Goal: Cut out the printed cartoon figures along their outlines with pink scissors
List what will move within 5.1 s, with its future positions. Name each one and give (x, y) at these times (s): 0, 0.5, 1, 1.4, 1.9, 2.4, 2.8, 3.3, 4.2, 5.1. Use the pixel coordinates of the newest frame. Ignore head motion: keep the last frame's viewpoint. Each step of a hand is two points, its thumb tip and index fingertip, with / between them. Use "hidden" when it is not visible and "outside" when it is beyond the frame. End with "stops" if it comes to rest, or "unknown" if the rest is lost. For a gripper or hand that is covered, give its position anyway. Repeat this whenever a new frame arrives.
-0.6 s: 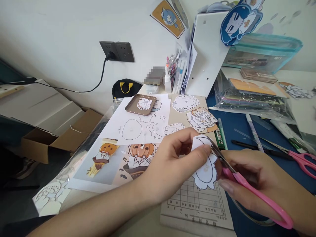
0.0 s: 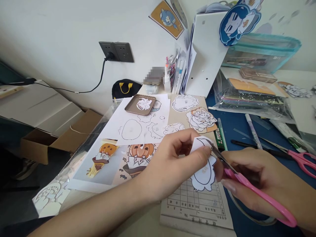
pink-handled scissors: (241, 178) (235, 171) (238, 175) (241, 178) (245, 184) (245, 185) (245, 184) (245, 183) (245, 184) (242, 170)
white paper cartoon cutout: (203, 165) (200, 140) (199, 141) (197, 141) (198, 144) (200, 144) (199, 144) (199, 143) (200, 145) (195, 137)
left hand: (215, 148)/(204, 161) (216, 142)/(219, 157) (211, 140)/(214, 155) (213, 141)/(216, 157) (214, 146)/(208, 165) (216, 150)/(211, 167) (211, 154)/(212, 164) (211, 153)/(211, 161) (216, 152)/(209, 171) (211, 137)/(207, 152)
right hand: (222, 184)/(238, 193) (212, 170)/(217, 179) (214, 175)/(214, 181) (216, 185)/(221, 187) (221, 192)/(224, 196) (229, 194)/(225, 201) (227, 189)/(225, 197) (227, 190)/(226, 199) (224, 192)/(223, 195) (218, 181)/(220, 178)

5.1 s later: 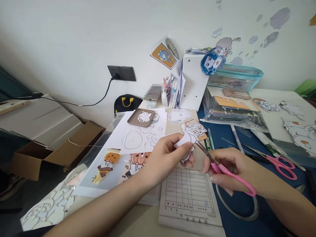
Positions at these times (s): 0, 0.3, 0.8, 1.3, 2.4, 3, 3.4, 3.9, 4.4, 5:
pink-handled scissors: (222, 169) (222, 155) (220, 151) (224, 152) (220, 170) (224, 179) (226, 180) stops
white paper cartoon cutout: (186, 143) (183, 138) (194, 152) (197, 148) (181, 133) (189, 140) stops
left hand: (197, 142)/(195, 155) (196, 142)/(190, 149) (207, 158)/(199, 164) (208, 159)/(205, 168) (187, 136)/(190, 150) (196, 146)/(197, 160) (197, 147)/(197, 161) (197, 147)/(197, 162) (199, 148)/(199, 161) (199, 147)/(202, 163)
right hand: (205, 178)/(207, 176) (207, 167)/(203, 156) (202, 155)/(205, 155) (204, 153)/(212, 160) (206, 182)/(202, 180) (208, 197)/(205, 188) (209, 196)/(205, 189) (206, 193)/(204, 185) (207, 191)/(203, 190) (212, 185)/(201, 192)

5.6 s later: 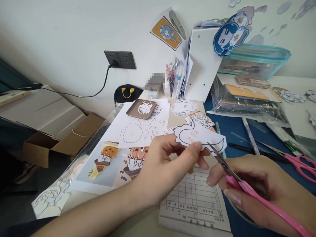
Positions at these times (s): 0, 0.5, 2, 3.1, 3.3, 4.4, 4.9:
left hand: (204, 144)/(211, 163) (198, 140)/(202, 163) (203, 146)/(201, 166) (202, 145)/(205, 163) (203, 145)/(205, 163) (204, 148)/(205, 167) (203, 149)/(205, 168)
right hand: (219, 191)/(210, 197) (222, 192)/(210, 197) (221, 198)/(208, 201) (225, 204)/(210, 195) (226, 201)/(211, 194) (213, 201)/(203, 187) (229, 204)/(210, 200)

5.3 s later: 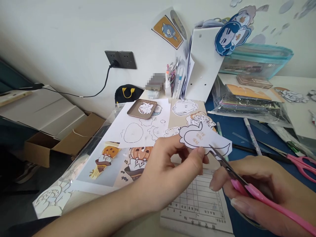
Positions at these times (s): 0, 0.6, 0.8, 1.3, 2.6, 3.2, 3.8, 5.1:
pink-handled scissors: (249, 188) (248, 189) (248, 189) (247, 188) (245, 185) (240, 183) (245, 152) (241, 179)
white paper cartoon cutout: (204, 138) (205, 138) (205, 137) (206, 136) (204, 136) (198, 130) (210, 143) (206, 151)
left hand: (205, 149)/(205, 168) (206, 151)/(205, 168) (207, 149)/(206, 172) (206, 146)/(206, 168) (205, 146)/(204, 167) (198, 140)/(198, 158) (208, 154)/(215, 165) (218, 156)/(222, 173)
right hand: (208, 197)/(199, 184) (231, 203)/(212, 208) (226, 198)/(208, 203) (229, 200)/(212, 203) (230, 194)/(210, 198) (219, 199)/(208, 190) (219, 147)/(220, 160) (222, 160)/(223, 164)

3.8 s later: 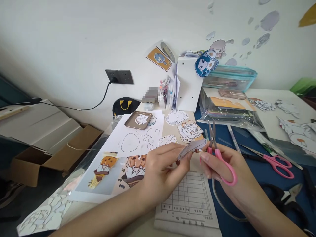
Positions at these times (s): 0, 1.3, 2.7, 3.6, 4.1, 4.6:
pink-handled scissors: (217, 153) (215, 175) (220, 165) (181, 162) (211, 149) (209, 148)
white paper cartoon cutout: (192, 147) (189, 154) (188, 155) (152, 122) (182, 148) (185, 153)
left hand: (190, 156)/(196, 165) (197, 157)/(201, 170) (198, 160)/(203, 169) (161, 121)/(162, 126) (193, 150)/(194, 158) (196, 154)/(198, 162)
right hand: (198, 151)/(201, 162) (203, 162)/(202, 163) (206, 156)/(205, 160) (168, 164)/(173, 169) (195, 150)/(194, 152) (194, 148)/(198, 157)

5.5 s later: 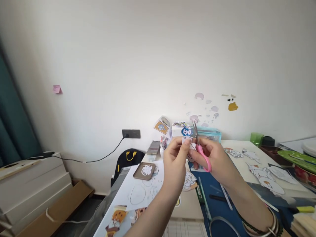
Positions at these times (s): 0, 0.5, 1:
pink-handled scissors: (199, 149) (217, 155) hidden
white paper cartoon cutout: (188, 143) (202, 162) (200, 170)
left hand: (189, 140)/(193, 145) (194, 151)/(191, 151) (193, 152)/(192, 154)
right hand: (183, 152)/(190, 154) (202, 163)/(210, 166) unknown

